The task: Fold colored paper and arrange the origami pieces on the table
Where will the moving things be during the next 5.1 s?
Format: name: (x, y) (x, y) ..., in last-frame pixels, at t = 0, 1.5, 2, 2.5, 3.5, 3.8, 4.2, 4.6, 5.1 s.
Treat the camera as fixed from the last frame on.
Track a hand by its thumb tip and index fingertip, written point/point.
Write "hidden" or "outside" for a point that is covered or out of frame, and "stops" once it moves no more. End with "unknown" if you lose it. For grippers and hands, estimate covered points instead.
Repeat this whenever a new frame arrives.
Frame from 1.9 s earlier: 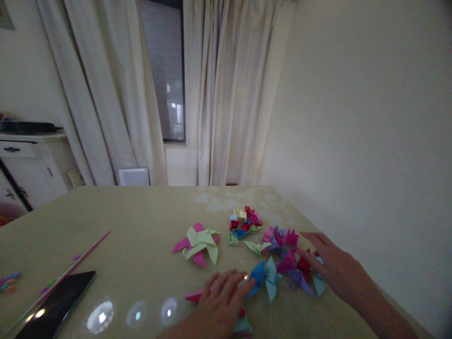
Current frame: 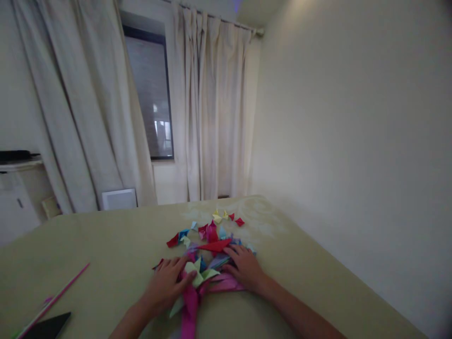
light green paper pinwheel: (196, 274) (198, 251) (200, 259) (201, 260) (205, 267) (206, 269) (234, 267) (226, 261) (215, 241)
magenta paper pinwheel: (190, 301) (207, 268) (218, 284) (226, 286) (189, 287) (194, 290) (224, 282) hidden hidden
pink paper plane: (225, 283) (237, 265) (237, 265) (237, 265) (237, 265) (237, 265) hidden hidden hidden
red paper plane: (215, 246) (190, 238) (190, 244) (187, 248) (187, 258) (187, 258) (187, 258) (187, 258) (183, 302)
left hand: (194, 274)/(194, 258) (192, 261)/(187, 249) (187, 274)/(183, 260) (186, 281)/(183, 261) (174, 296)/(179, 268) outside/(191, 289) (213, 296)/(221, 261) (189, 256)/(186, 237) (167, 313)/(171, 271)
right hand: (223, 266)/(221, 250) outside outside outside (230, 222)/(234, 212) unknown

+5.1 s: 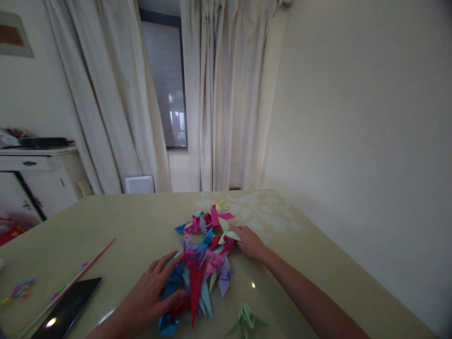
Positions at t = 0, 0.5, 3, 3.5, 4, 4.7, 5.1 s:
light green paper pinwheel: (226, 232) (209, 239) (201, 220) (157, 235) stops
magenta paper pinwheel: hidden hidden hidden (175, 263) (167, 266) (151, 267) (152, 266)
blue paper crane: hidden hidden hidden hidden (248, 245) (204, 243) (204, 243)
red paper crane: hidden hidden hidden hidden (236, 241) (197, 240) hidden
red paper plane: (196, 284) (230, 304) hidden hidden hidden hidden hidden
yellow paper crane: (222, 205) (222, 205) hidden (208, 222) (205, 210) stops
left hand: (181, 292)/(185, 255) (218, 304)/(232, 264) unknown
right hand: (239, 243)/(229, 230) (226, 245)/(217, 225) (203, 209)/(204, 205) (212, 232)/(208, 234) (236, 229)/(237, 220) (240, 231)/(240, 225) (248, 251)/(241, 242)

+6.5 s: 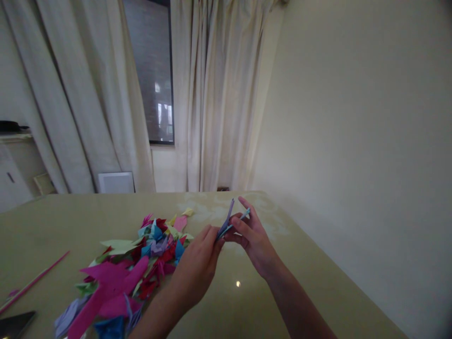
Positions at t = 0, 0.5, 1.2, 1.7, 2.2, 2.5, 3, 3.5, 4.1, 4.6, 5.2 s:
purple paper plane: (227, 217) (234, 234) (265, 303) (255, 313) (260, 306) (262, 319) (268, 314) stops
light blue paper plane: (238, 220) (243, 232) (278, 305) (272, 313) (271, 329) outside (282, 336) stops
light blue paper plane: hidden hidden (217, 257) (271, 293) (274, 312) (272, 329) (276, 324) stops
blue paper crane: (180, 249) (180, 249) (180, 249) (195, 253) (212, 259) (225, 264) (230, 241) (240, 248) stops
red paper crane: hidden hidden (175, 246) (175, 246) (175, 246) (175, 246) (183, 241) (191, 234) (224, 251) (258, 240) hidden
magenta paper crane: hidden hidden (166, 275) (166, 275) (166, 275) (166, 275) (166, 275) (166, 275) (166, 275) (174, 283) (216, 267)
left hand: (221, 239)/(225, 245) (220, 238)/(226, 252) (207, 252)/(213, 254) (216, 255)/(216, 251) (200, 257)/(208, 253) (224, 260)/(230, 258) (188, 240)/(192, 236) (187, 245)/(192, 243) (210, 240)/(210, 237) (170, 274)/(177, 272) (219, 256)/(219, 255)
right hand: (234, 218)/(239, 198) (234, 228)/(244, 236) (277, 276)/(283, 264) (280, 271)/(286, 282) (269, 306)/(265, 283) (263, 298)/(262, 277) (231, 241)/(229, 240) (247, 250)/(245, 241) (227, 243)/(223, 240) (262, 233)/(257, 229) (229, 240)/(233, 239)

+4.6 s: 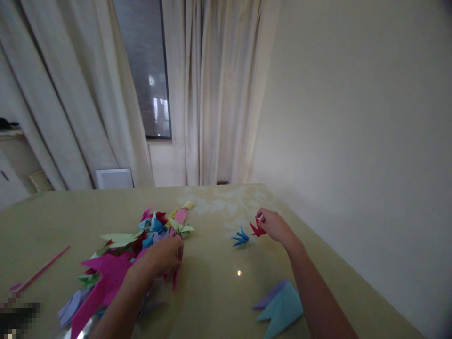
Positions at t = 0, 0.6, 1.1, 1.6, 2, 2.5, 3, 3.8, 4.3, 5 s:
magenta paper crane: (176, 271) (217, 255) (225, 244) (222, 244) (214, 241) stops
purple paper crane: (160, 237) (160, 237) (166, 238) (173, 239) (224, 233) (266, 235) (269, 251) hidden hidden hidden
light green paper crane: (182, 228) (182, 228) (182, 228) (182, 228) (182, 228) (182, 228) (186, 224) (188, 226) (185, 210) (233, 227)
left hand: (171, 263)/(179, 261) (219, 244)/(219, 244) (200, 235)/(202, 230) (169, 237)/(173, 237) (215, 235)/(220, 232) (163, 246)/(163, 245) (177, 234)/(185, 228) (184, 227)/(188, 221) (188, 224)/(192, 214) (186, 244)/(194, 234)
right hand: (261, 223)/(256, 220) (230, 229)/(233, 229) (228, 235)/(227, 237) (229, 232)/(226, 235) (224, 237)/(226, 238) (270, 234)/(268, 229) (258, 228)/(258, 224) (241, 232)/(240, 226) (229, 231)/(227, 225) (234, 223)/(231, 223)

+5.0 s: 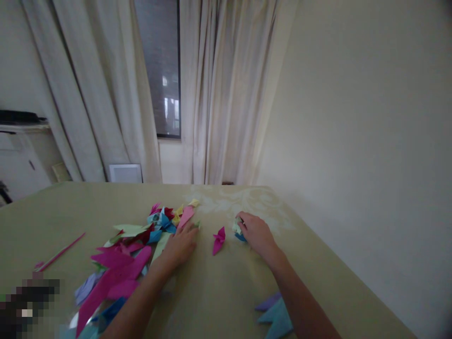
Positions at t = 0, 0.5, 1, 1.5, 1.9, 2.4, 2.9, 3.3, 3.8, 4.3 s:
blue paper crane: (241, 236) (241, 236) (241, 236) (242, 228) stops
purple paper crane: hidden (274, 254) (268, 243) (262, 231) (261, 232) stops
light green paper crane: (238, 227) (233, 240) (233, 240) (235, 236) stops
small green origami heart: (197, 227) (207, 241) (219, 259) (236, 284) (235, 262) (237, 277) (255, 258) (266, 264) (271, 267) hidden
small red origami heart: (163, 266) (163, 266) (163, 266) (163, 266) (163, 266) (163, 266) (187, 276) (208, 284) (239, 296) (256, 266)
left hand: (191, 239)/(199, 231) (194, 249)/(198, 249) (220, 259)/(224, 258) (225, 299)/(231, 296) (226, 270)/(232, 276) (227, 277)/(231, 282) (189, 261)/(195, 255) (160, 262)/(167, 262) (229, 302)/(247, 283) (160, 282)/(171, 271)
right hand: (240, 223)/(236, 223) (273, 253)/(268, 222) (256, 225)/(253, 215) (227, 247)/(229, 215) (228, 224)/(227, 212) (238, 274)/(240, 268) (262, 260)/(260, 262) (277, 261)/(272, 260) (236, 297)/(232, 287) (260, 266)/(258, 267)

